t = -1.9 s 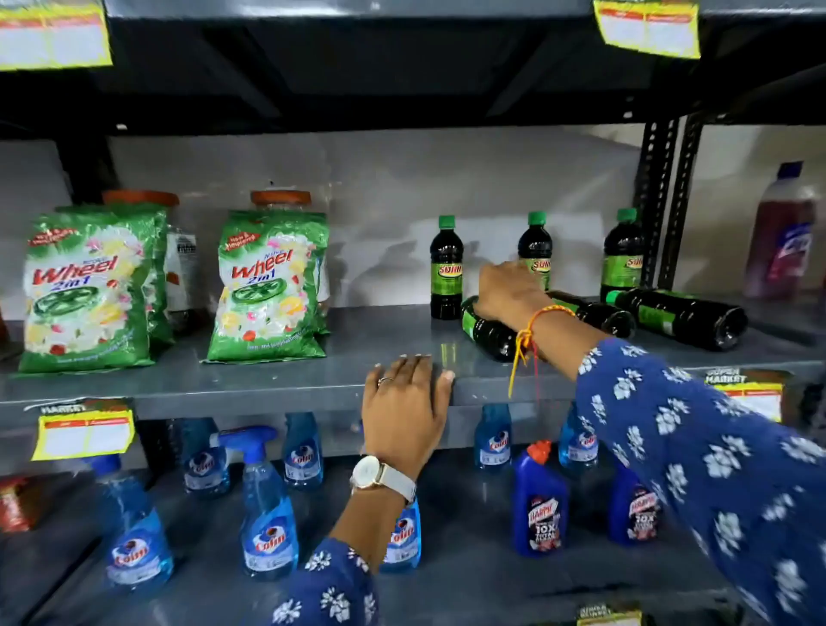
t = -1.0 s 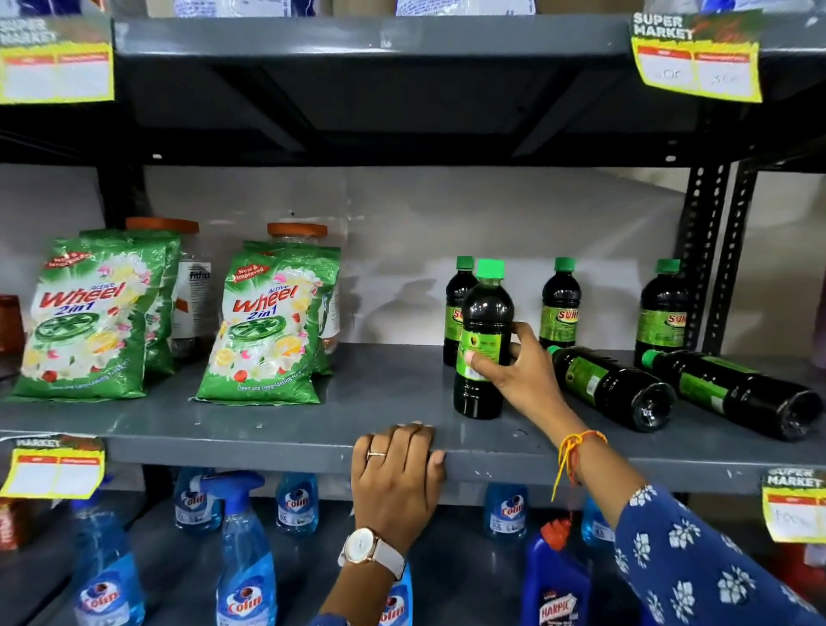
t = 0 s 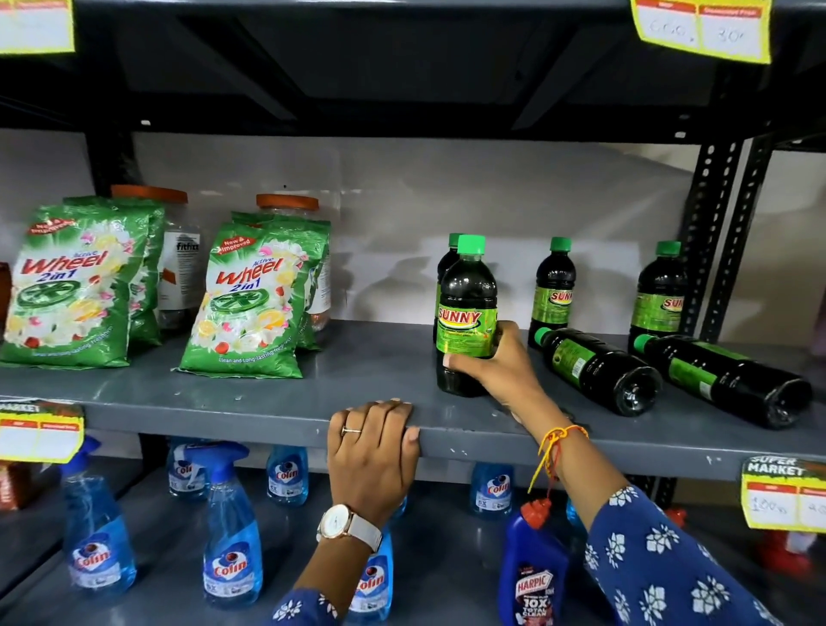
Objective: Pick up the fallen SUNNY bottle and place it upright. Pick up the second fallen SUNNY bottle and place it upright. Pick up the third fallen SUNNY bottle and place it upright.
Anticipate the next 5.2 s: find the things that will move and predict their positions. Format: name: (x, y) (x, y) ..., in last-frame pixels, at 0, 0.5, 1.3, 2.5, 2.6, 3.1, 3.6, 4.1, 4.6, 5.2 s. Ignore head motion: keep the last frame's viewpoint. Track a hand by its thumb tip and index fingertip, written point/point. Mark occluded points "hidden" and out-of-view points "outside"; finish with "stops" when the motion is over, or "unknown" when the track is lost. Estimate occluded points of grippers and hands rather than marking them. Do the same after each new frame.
dark SUNNY bottle with green cap: (600, 369) (600, 369) (600, 369) (624, 331) (616, 330) (611, 329) (604, 329) (627, 344) (634, 345) (625, 343)
left hand: (408, 417)/(402, 404) (409, 416)/(401, 407) (442, 438)/(431, 416) (598, 424)/(565, 413) (596, 424)/(565, 413) (597, 423)/(566, 414) (598, 427)/(564, 422) (598, 427)/(564, 425) (600, 426)/(562, 411) (763, 449)/(716, 440)
right hand: (443, 359)/(477, 329) (447, 363)/(468, 342) (539, 318)/(568, 311) (585, 376)/(621, 342) (591, 377)/(605, 347) (590, 377)/(613, 339) (593, 378)/(597, 350) (618, 400)/(618, 367) (629, 405)/(637, 375) (709, 366)/(735, 344)

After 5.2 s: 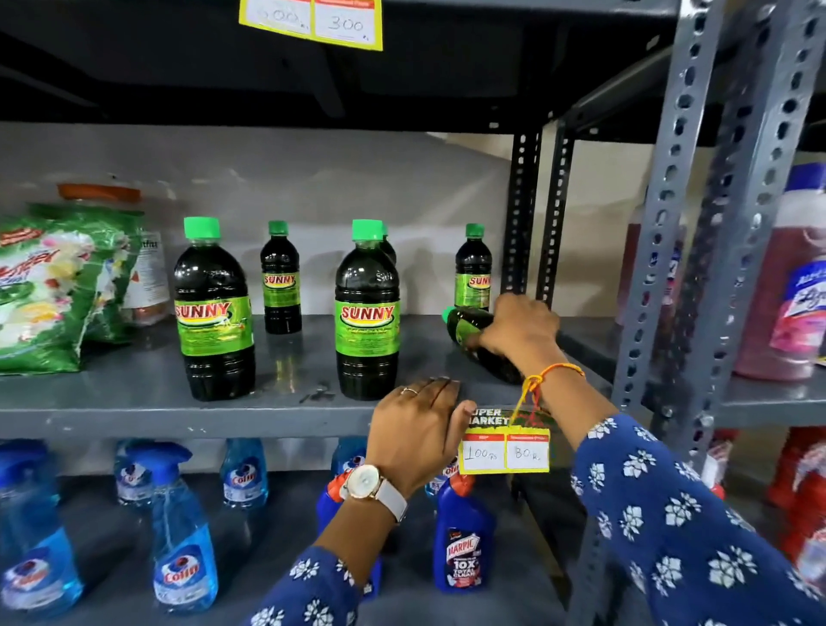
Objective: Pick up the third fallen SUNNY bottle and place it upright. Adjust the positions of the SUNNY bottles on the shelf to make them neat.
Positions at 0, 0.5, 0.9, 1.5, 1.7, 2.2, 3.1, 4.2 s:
dark SUNNY bottle with green cap: (488, 343) (492, 303) (493, 302) (485, 303) (485, 303) (491, 309) (498, 317) (498, 317)
left hand: (467, 403)/(453, 400) (463, 395)/(454, 394) (461, 392)/(454, 391) (466, 382)/(454, 390) (465, 384)/(453, 389) (465, 392)/(453, 393) (378, 367)/(379, 335) (250, 365)/(201, 376)
right hand: (472, 335)/(499, 313) (473, 323)/(492, 311) (479, 341)/(486, 321) (480, 346)/(497, 316) (474, 344)/(500, 316) (482, 351)/(501, 324) (496, 310)/(534, 278) (322, 384)/(386, 345)

